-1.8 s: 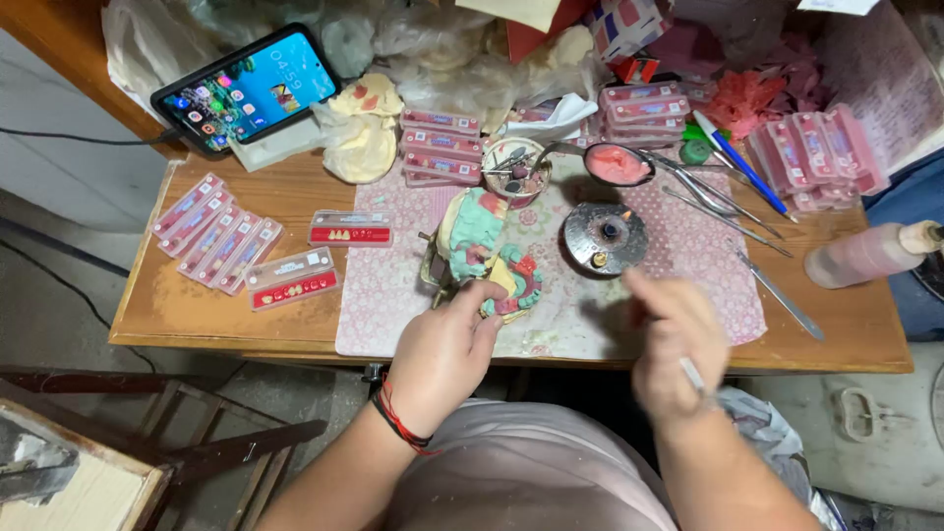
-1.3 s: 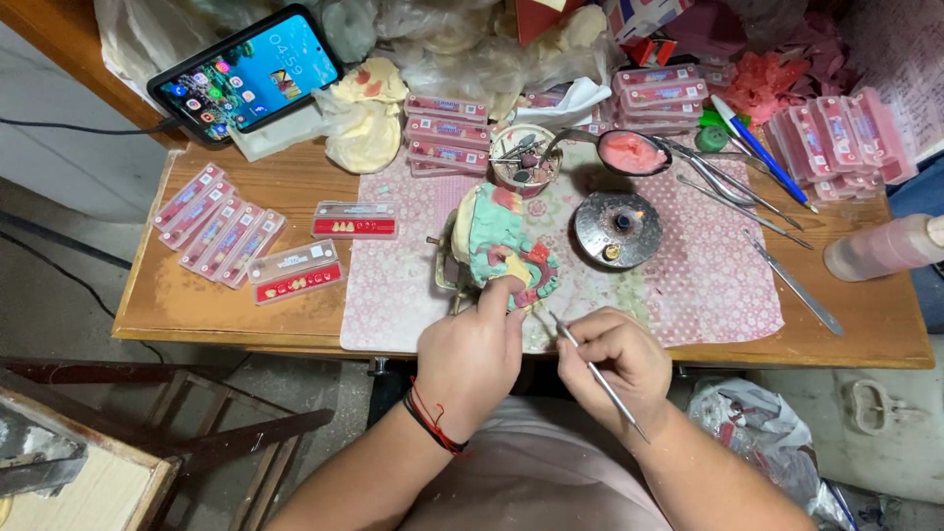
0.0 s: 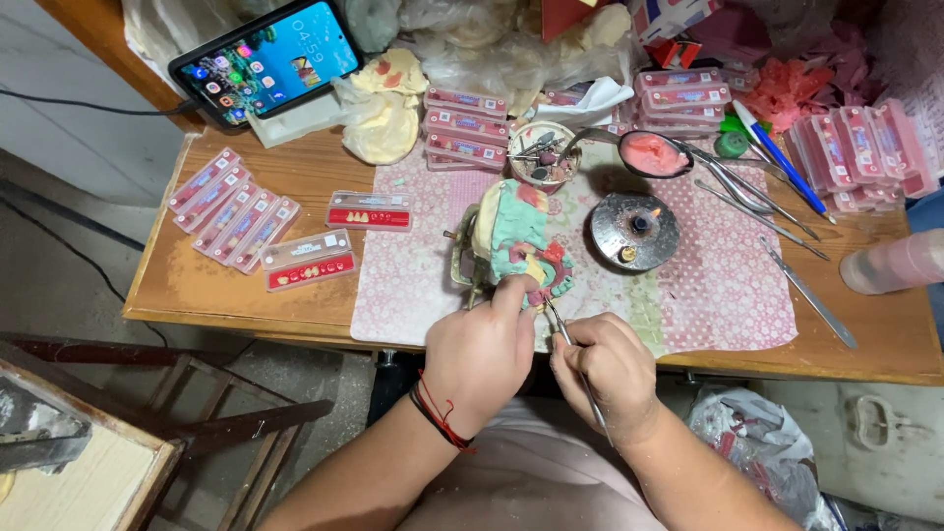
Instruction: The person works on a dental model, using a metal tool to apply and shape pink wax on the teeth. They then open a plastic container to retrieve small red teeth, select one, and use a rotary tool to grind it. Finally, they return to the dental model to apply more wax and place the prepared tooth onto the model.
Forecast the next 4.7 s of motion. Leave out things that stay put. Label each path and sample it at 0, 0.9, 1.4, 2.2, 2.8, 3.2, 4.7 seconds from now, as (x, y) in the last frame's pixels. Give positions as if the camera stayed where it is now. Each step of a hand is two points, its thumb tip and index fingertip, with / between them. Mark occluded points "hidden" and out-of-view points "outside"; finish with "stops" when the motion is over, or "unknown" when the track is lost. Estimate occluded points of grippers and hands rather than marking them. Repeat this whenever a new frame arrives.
thin metal wax carver: (580, 370) (569, 366) (572, 367) (570, 306) (774, 170) (785, 165) (723, 269)
left hand: (528, 318)/(531, 292) (528, 317)/(530, 293) (528, 317)/(532, 293) (526, 319)/(525, 294) (523, 313)/(525, 287) (523, 317)/(524, 285) (507, 263)/(505, 196)
right hand: (556, 336)/(571, 361) (548, 332)/(563, 354) (551, 330)/(557, 350) (553, 269)/(572, 279) (702, 144)/(769, 147) (714, 135)/(783, 143) (630, 395)/(627, 370)

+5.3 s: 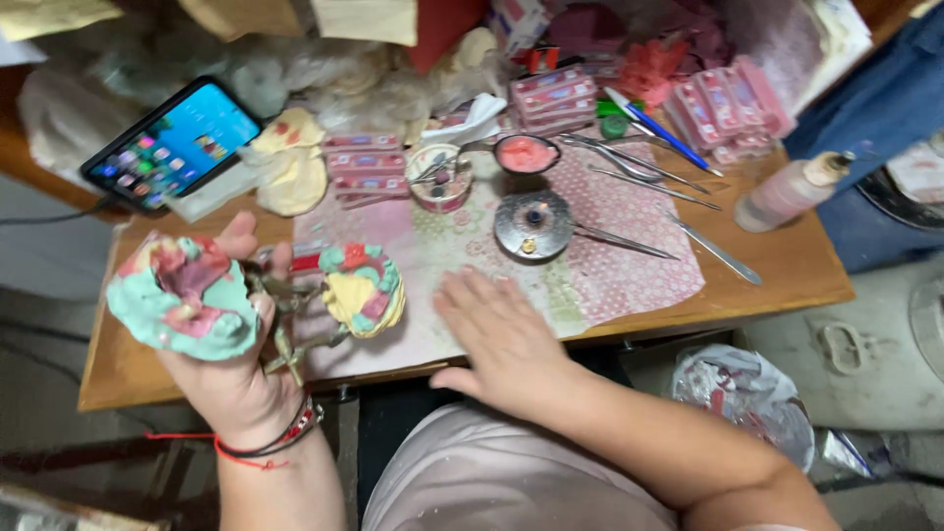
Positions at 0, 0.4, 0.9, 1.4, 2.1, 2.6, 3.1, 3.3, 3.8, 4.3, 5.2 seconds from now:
green and yellow dental model on metal articulator: (258, 298) (368, 258) (396, 237) (383, 239) (376, 239) (370, 238) (370, 240) (382, 249) (412, 289) (409, 294) (403, 295)
plastic torch bottle with pink liquid: (789, 192) (789, 192) (793, 190) (527, 290) (507, 283) (500, 295) (515, 289) (597, 264) (781, 192) (772, 194) (772, 194)
flat metal wax knife: (717, 251) (717, 251) (717, 251) (717, 251) (717, 251) (717, 251) (717, 251) (717, 251) (717, 251) (695, 233) (690, 232)
left hand: (269, 301)/(183, 248) (377, 263)/(354, 210) (412, 268)/(378, 198) (399, 237)/(366, 205) (380, 237)/(347, 202) (363, 241)/(334, 191) (367, 237)/(342, 195) (382, 252)/(348, 205) (414, 290)/(382, 239) (422, 303)/(395, 249) (426, 319)/(376, 241)
right hand: (435, 385)/(438, 298) (739, 340)/(810, 308) (753, 199)/(807, 178) (500, 324)/(531, 262) (482, 308)/(511, 259) (481, 328)/(505, 277) (495, 318)/(523, 270) (569, 291)/(607, 242) (758, 209)/(787, 183) (714, 251)/(711, 244) (719, 270)/(719, 258)

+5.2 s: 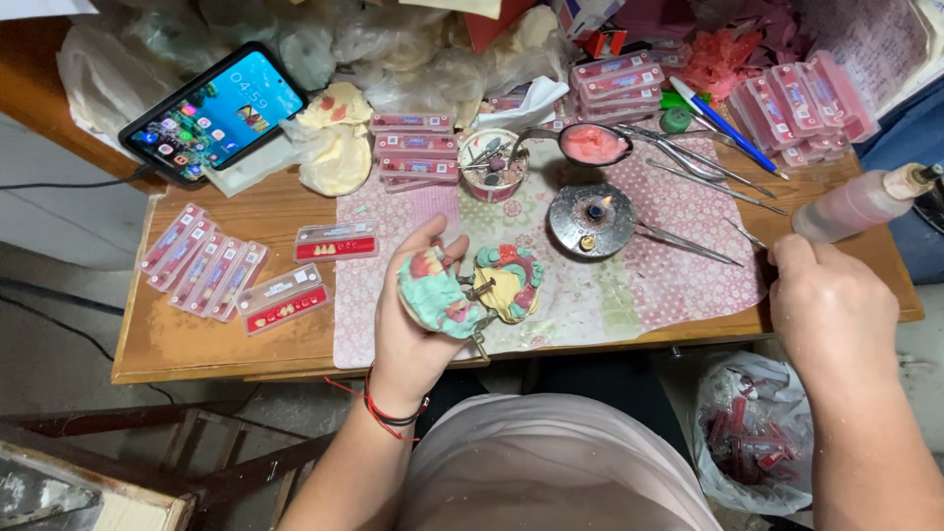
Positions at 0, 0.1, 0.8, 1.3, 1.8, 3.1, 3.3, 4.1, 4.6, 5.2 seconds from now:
green and yellow dental model on metal articulator: (466, 289) (468, 289) (470, 288) (473, 285) (472, 283) (477, 282) (476, 281) (476, 285) (485, 319) (501, 335)
flat metal wax knife: (752, 237) (754, 238) (595, 303) (554, 301) (550, 293) (551, 286) (552, 284) (597, 284) (588, 286) (543, 290)
left hand: (491, 316)/(438, 229) (489, 313)/(454, 240) (494, 301)/(459, 260) (490, 299)/(461, 269) (491, 300)/(467, 269) (492, 300)/(466, 265) (491, 301)/(466, 265) (489, 302)/(463, 265) (498, 331)/(470, 318) (506, 332)/(493, 356)
right hand: (788, 280)/(789, 267) (791, 280)/(788, 267) (621, 327)/(615, 311) (569, 315)/(560, 304) (565, 313)/(557, 305) (572, 303)/(568, 301) (571, 300)/(568, 301) (588, 297)/(598, 275) (607, 302)/(605, 287) (567, 315)/(555, 296)

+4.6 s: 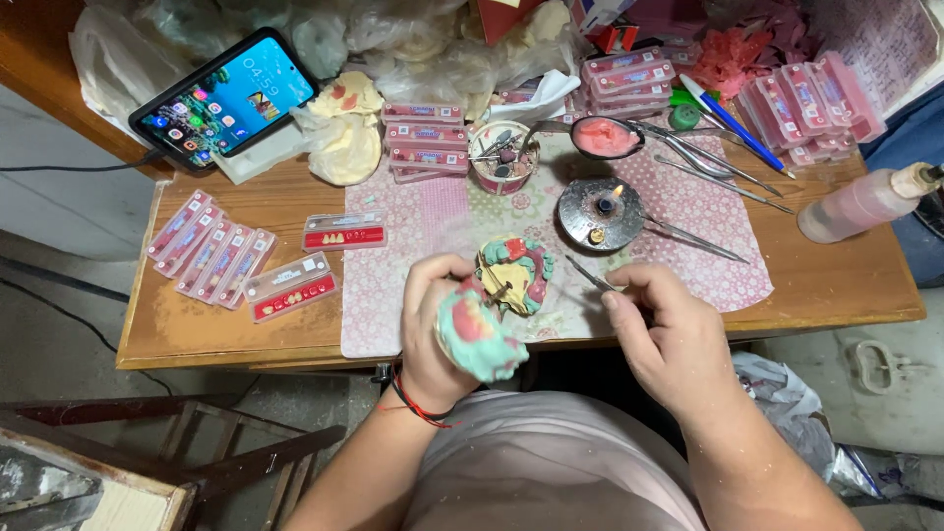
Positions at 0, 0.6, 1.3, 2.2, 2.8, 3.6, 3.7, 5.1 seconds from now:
green and yellow dental model on metal articulator: (493, 310) (507, 325) (502, 317) (454, 249) (446, 229) (447, 233) (448, 232) (454, 237)
flat metal wax knife: (596, 279) (550, 280) (546, 293) (665, 258) (729, 239) stops
left hand: (506, 321)/(477, 308) (513, 323)/(500, 347) (510, 321)/(492, 336) (484, 262)/(442, 224) (461, 236)/(449, 177) (450, 231)/(444, 179) (450, 232)/(445, 180) (451, 202)/(454, 180)
right hand: (614, 295)/(612, 280) (574, 307)/(563, 287) (582, 325)/(567, 296) (694, 286)/(676, 263) (613, 289)/(600, 287) (504, 337)/(508, 331) (505, 341)/(511, 337) (806, 403)/(811, 406)

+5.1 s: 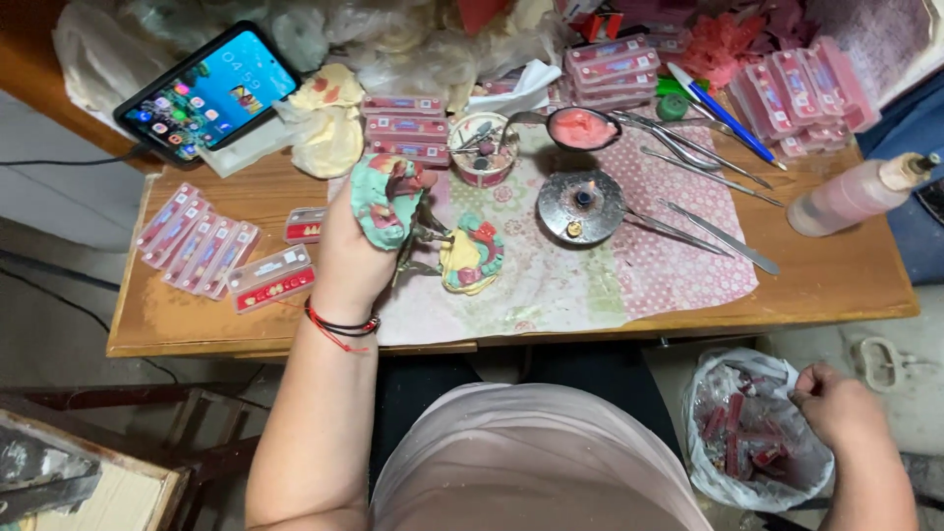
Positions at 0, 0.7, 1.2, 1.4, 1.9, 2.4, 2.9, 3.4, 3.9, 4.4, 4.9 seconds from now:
clear pink case of denture teeth: (227, 260) (227, 260) (227, 260) (227, 260) (224, 258) (212, 299) (241, 312) (273, 309) (274, 312) (264, 315) (235, 310)
open clear case with red tooth strip: (271, 277) (271, 277) (271, 277) (271, 277) (261, 266) (262, 243) (250, 245) (236, 241) stops
left hand: (418, 193)/(421, 171) (412, 256)/(343, 179) (115, 363)/(135, 333) (106, 372)/(121, 342) (193, 318)/(182, 288) (182, 332)/(164, 332) (207, 340)/(161, 334) (242, 333)/(212, 318) (254, 329)/(247, 307) (251, 328)/(245, 309) (235, 331)/(198, 300)
right hand: (799, 399)/(804, 402) (625, 352)/(674, 373) (339, 390)/(339, 378) (280, 377)/(265, 351) (266, 390)/(246, 301) (266, 373)/(258, 274) (274, 376)/(255, 277) (288, 334)/(249, 311) (271, 314)/(250, 300) (260, 312)/(244, 305) (238, 335)/(205, 318)

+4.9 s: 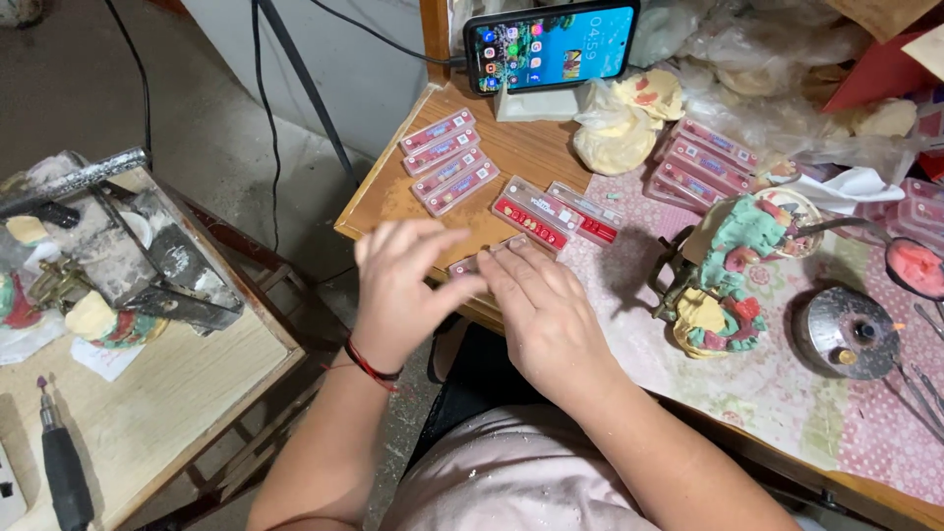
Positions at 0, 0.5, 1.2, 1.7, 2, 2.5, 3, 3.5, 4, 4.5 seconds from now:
clear pink case of denture teeth: (484, 258) (494, 244) (491, 226) stops
clear pink case of denture teeth: (460, 187) (432, 214) (425, 266) (483, 277) (481, 277) (480, 277) (482, 277) (492, 274) (497, 264) (506, 265)
left hand: (485, 280)/(469, 235) (434, 232)/(412, 225) (423, 283)/(396, 268) (488, 285)/(487, 262) (490, 289)/(484, 268) (491, 291)/(484, 268) (498, 295)/(490, 257) (495, 294)/(487, 257) (496, 277)/(488, 260) (475, 254)/(474, 272)
right hand: (499, 290)/(481, 259) (474, 307)/(489, 244) (467, 334)/(481, 251) (508, 291)/(502, 266) (510, 286)/(502, 268) (510, 280)/(501, 269) (520, 265)/(512, 261) (527, 264)/(522, 256) (535, 312)/(513, 274) (537, 315)/(514, 273)

